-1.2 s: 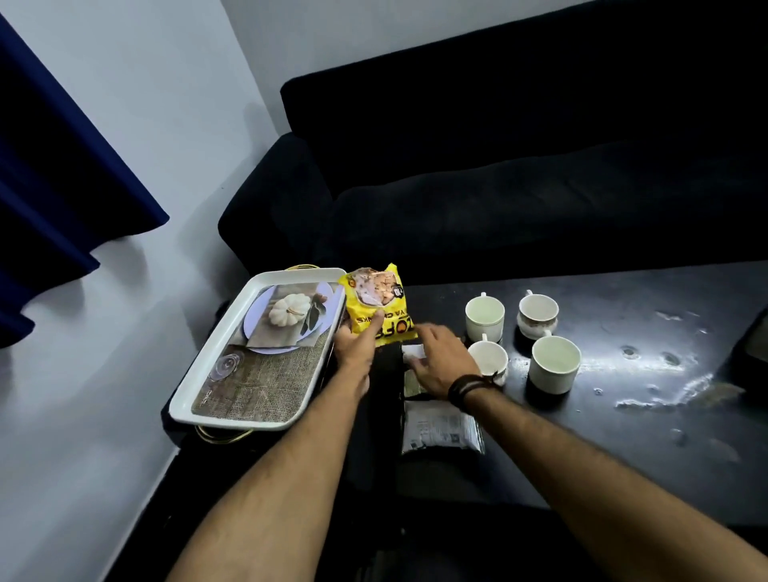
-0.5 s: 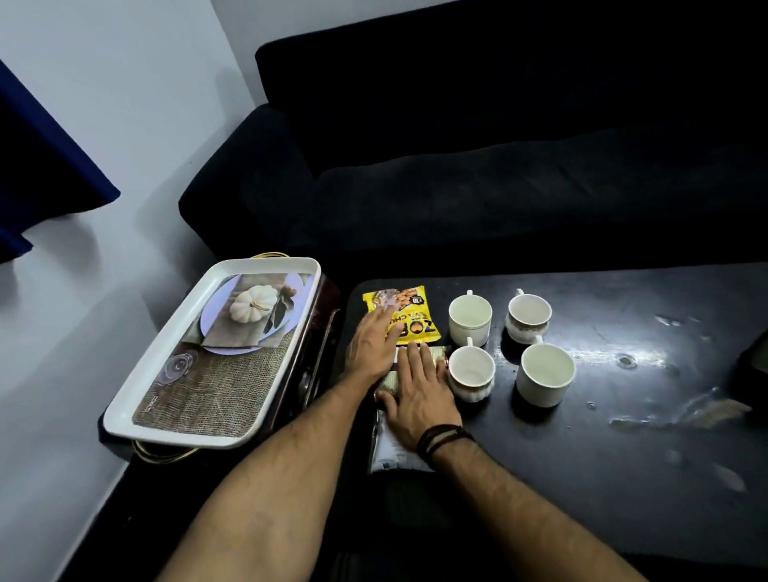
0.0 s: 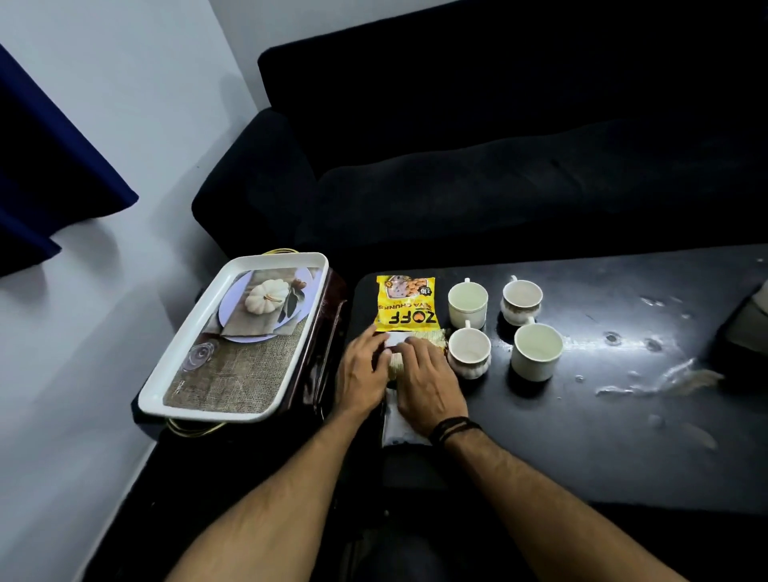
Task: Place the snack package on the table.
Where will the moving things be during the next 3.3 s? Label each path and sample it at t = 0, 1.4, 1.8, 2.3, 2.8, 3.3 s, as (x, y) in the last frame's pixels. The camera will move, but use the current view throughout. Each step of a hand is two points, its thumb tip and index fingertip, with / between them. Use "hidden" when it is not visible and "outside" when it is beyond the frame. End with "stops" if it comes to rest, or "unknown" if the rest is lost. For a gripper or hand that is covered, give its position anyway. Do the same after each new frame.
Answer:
green snack packet with pale back: (410, 355) (433, 377) (424, 390) (421, 369) stops
orange-brown snack packet with silver back: (406, 420) (374, 359) (368, 382) (368, 377) (370, 369) (370, 369)
left hand: (387, 350)/(387, 332) (365, 341)/(361, 341) (367, 370)/(331, 356) (378, 387)/(366, 356) (375, 382)/(367, 350) (379, 390)/(362, 354)
right hand: (397, 378)/(400, 354) (432, 377)/(445, 374) (404, 421)/(410, 391) (402, 397)/(409, 357) (408, 395)/(417, 358) (408, 406)/(412, 366)

